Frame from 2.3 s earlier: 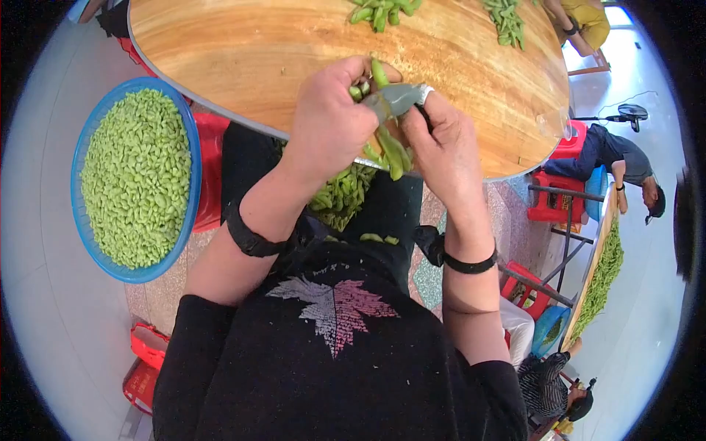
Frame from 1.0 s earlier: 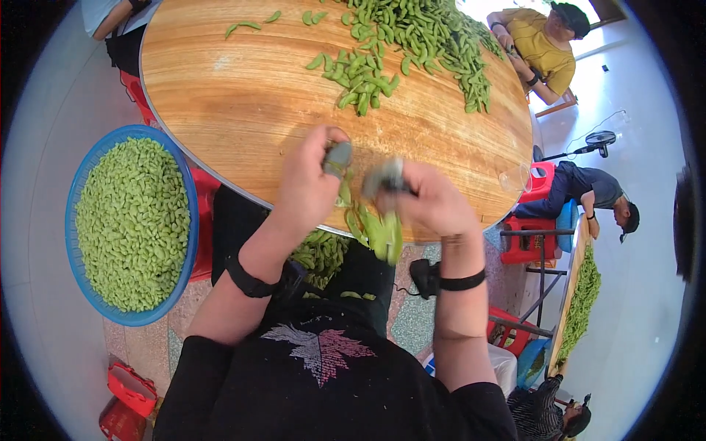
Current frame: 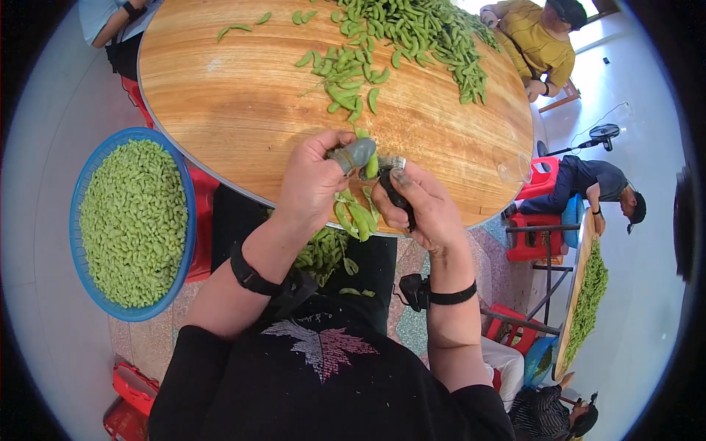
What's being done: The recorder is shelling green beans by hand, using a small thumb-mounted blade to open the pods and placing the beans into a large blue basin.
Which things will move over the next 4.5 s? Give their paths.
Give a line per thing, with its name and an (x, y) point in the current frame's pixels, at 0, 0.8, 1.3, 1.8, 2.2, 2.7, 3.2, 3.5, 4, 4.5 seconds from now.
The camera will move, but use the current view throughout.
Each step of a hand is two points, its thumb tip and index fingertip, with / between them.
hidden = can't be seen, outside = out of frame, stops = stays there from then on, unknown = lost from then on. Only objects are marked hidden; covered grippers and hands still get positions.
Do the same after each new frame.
small black-handled knife: (397, 196) (382, 179) (398, 163) (398, 98) (393, 139) (387, 195) (390, 192) (386, 184) (369, 111) (386, 173)
green bean pod: (368, 154) (361, 160) (377, 194) hidden hidden hidden hidden hidden hidden hidden
green bean pod: (373, 100) (373, 100) (373, 100) (373, 100) (373, 129) (367, 152) (369, 164) (371, 167) hidden hidden
left hand: (359, 152)/(362, 143) (366, 176)/(372, 158) (359, 192)/(379, 170) (124, 188)/(125, 171) (307, 171)/(315, 142) (367, 158)/(365, 151) (378, 176)/(375, 170) (367, 176)/(373, 167) (371, 244)/(384, 238) (356, 161)/(360, 150)
right hand: (395, 171)/(376, 179) (385, 168)/(375, 178) (387, 167)/(386, 155) (395, 102)/(392, 91) (387, 135)/(378, 139) (387, 183)/(372, 196) (380, 187)/(373, 193) (380, 185)/(377, 197) (375, 113)/(374, 100) (370, 178)/(370, 188)

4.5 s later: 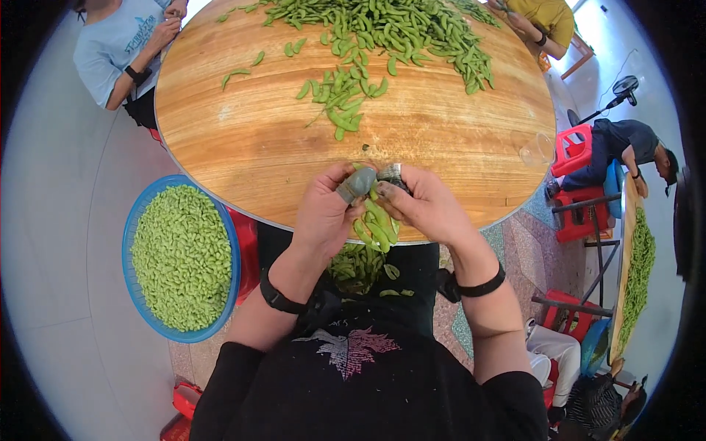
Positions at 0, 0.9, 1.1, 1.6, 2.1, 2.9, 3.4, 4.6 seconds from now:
small black-handled knife: (396, 185) (399, 192) (369, 156) (397, 143) (404, 184) (396, 199) (391, 188) (398, 169)
green bean pod: (367, 182) (359, 181) (347, 174) hidden hidden hidden hidden hidden
green bean pod: hidden hidden hidden (367, 138) (369, 182) (363, 173) (365, 168) (365, 187)
left hand: (364, 179)/(367, 168) (367, 190)/(373, 181) (340, 179)/(346, 162) (360, 222)/(381, 193) (354, 180)/(361, 170) (376, 187)/(382, 176) (363, 173)/(370, 146) (357, 186)/(364, 160)
right hand: (381, 192)/(384, 201) (385, 192)/(385, 202) (371, 156)/(379, 166) (388, 147)/(397, 148) (403, 177)/(390, 187) (384, 198)/(377, 203) (382, 174)/(379, 186) (379, 170)/(375, 162)

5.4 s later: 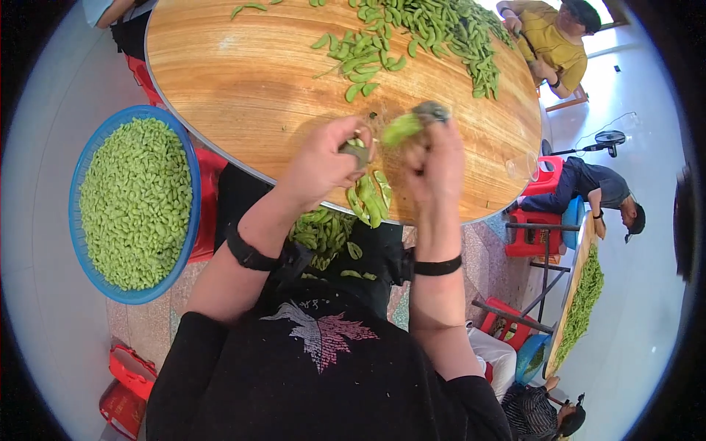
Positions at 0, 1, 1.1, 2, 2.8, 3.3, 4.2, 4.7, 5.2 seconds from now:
small black-handled knife: (428, 119) (396, 180) (392, 177) (374, 98) (393, 193) (393, 178) (397, 123) (402, 200) (399, 177)
green bean pod: hidden (352, 92) (352, 92) (350, 92) (369, 156) (369, 152) hidden hidden hidden
green bean pod: hidden hidden hidden hidden hidden hidden (388, 109) (375, 160) (369, 151)
handful of shelled beans: (355, 142) hidden hidden hidden (335, 150) (344, 158) (341, 154) (339, 151) (349, 157)
left hand: (358, 163)/(371, 144) (359, 138)/(365, 126) (359, 140)/(367, 131) (358, 170)/(373, 162) (368, 152)/(370, 149) (372, 164)/(375, 147) (365, 176)/(382, 161) (367, 155)/(365, 148) (377, 167)/(377, 156)
right hand: (422, 118)/(423, 115) (390, 157)/(375, 166) (387, 156)/(373, 163) (366, 92)/(377, 92) (389, 168)/(374, 176) (376, 173)/(364, 172) (405, 121)/(402, 126) (397, 176)/(389, 190) (386, 169)/(378, 178)

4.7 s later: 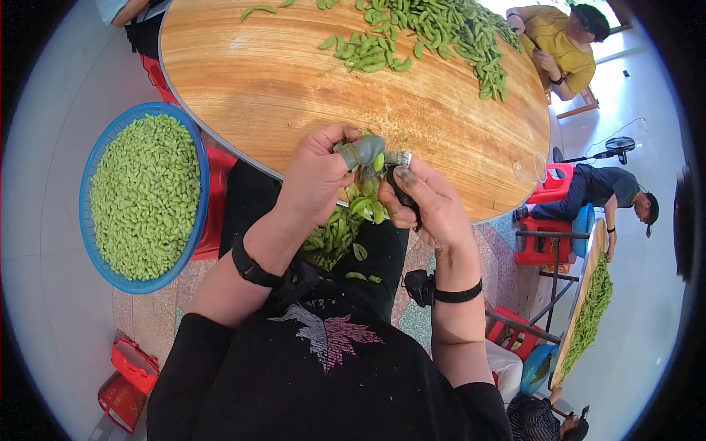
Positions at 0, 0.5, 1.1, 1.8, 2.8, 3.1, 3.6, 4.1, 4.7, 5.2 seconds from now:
small black-handled knife: (403, 194) (401, 173) (411, 79) (416, 160) (413, 174) (414, 166) (413, 146) (417, 152) (442, 143) (412, 191)
green bean pod: hidden hidden (400, 75) (391, 168) (377, 140) (385, 145) (387, 154) (393, 161) (404, 157) hidden
handful of shelled beans: (341, 146) (352, 153) (359, 161) (366, 170) (359, 150) (365, 151) (375, 160) (371, 164) (350, 153) hidden
left hand: (368, 149)/(366, 142) (379, 162)/(380, 152) (363, 159)/(379, 147) (386, 174)/(402, 147) (391, 157)/(385, 154) (387, 164)/(393, 152) (382, 152)/(398, 128) (392, 167)/(397, 133) (367, 149)/(374, 143) (124, 178)/(121, 153)
right hand: (398, 170)/(390, 184) (388, 165)/(381, 174) (416, 82)/(418, 77) (407, 158)/(402, 170) (398, 169)/(399, 178) (401, 166)/(399, 174) (401, 141)/(393, 151) (406, 145)/(399, 146) (428, 139)/(421, 143) (399, 199)/(392, 193)

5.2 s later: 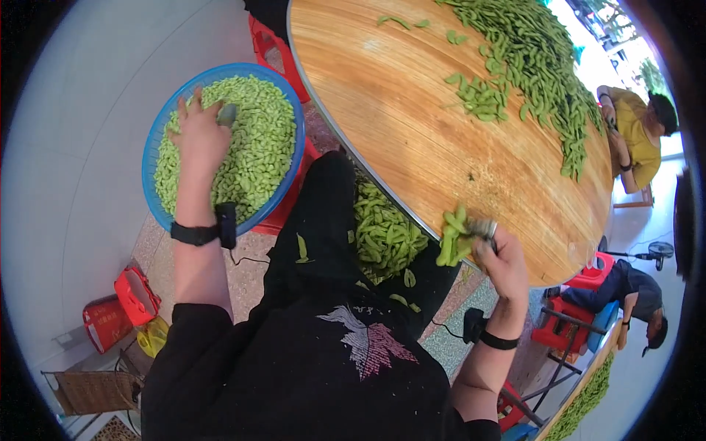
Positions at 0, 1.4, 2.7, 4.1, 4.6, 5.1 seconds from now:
small black-handled knife: (489, 241) (498, 201) (480, 224) (464, 252) (471, 226) (509, 183)
green bean pod: hidden (489, 181) (458, 217) (458, 226) (464, 203) (462, 221)
left hand: (217, 122)/(222, 98) (476, 219)/(486, 204) (452, 219)/(472, 209) (461, 210)/(471, 207) (458, 203)/(473, 196) (453, 210)/(486, 183)
right hand: (476, 245)/(471, 236) (492, 202)/(497, 196) (483, 219)/(480, 221) (468, 229)/(462, 234) (476, 208)/(464, 222) (505, 184)/(511, 177)

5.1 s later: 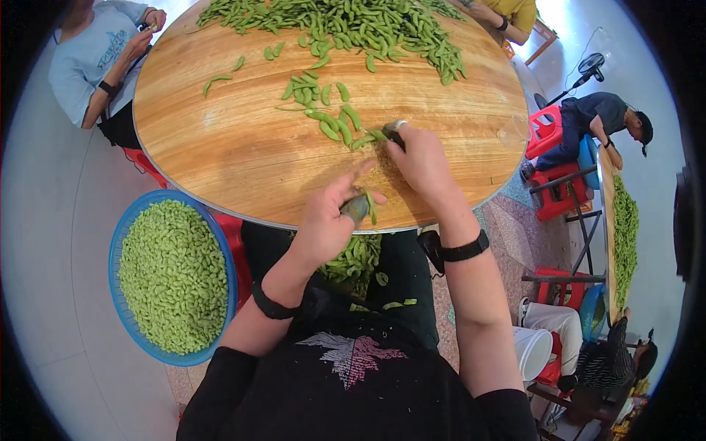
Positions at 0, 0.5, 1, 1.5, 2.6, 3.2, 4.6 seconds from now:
small black-handled knife: (395, 139) (397, 200) (384, 203) (380, 189) (376, 211) (376, 205) (383, 209)
green bean pod: (378, 136) (374, 199) (372, 197) (367, 187) hidden hidden hidden
green bean pod: (362, 141) (362, 141) (362, 141) (362, 141) (353, 199) (363, 203) hidden
green bean pod: hidden (388, 146) (388, 146) (388, 146) (388, 146) (388, 146) (356, 185)
left hand: (357, 205)/(368, 161) (372, 194)/(376, 183) (365, 183)/(368, 179) (360, 185)/(360, 174) (345, 181)/(341, 176) (363, 195)/(356, 184) (359, 182)/(364, 177)
right hand: (392, 143)/(394, 132) (379, 201)/(374, 204) (383, 195)/(374, 203) (374, 184)/(377, 202) (373, 199)/(364, 213) (373, 201)/(367, 206) (379, 198)/(367, 208)

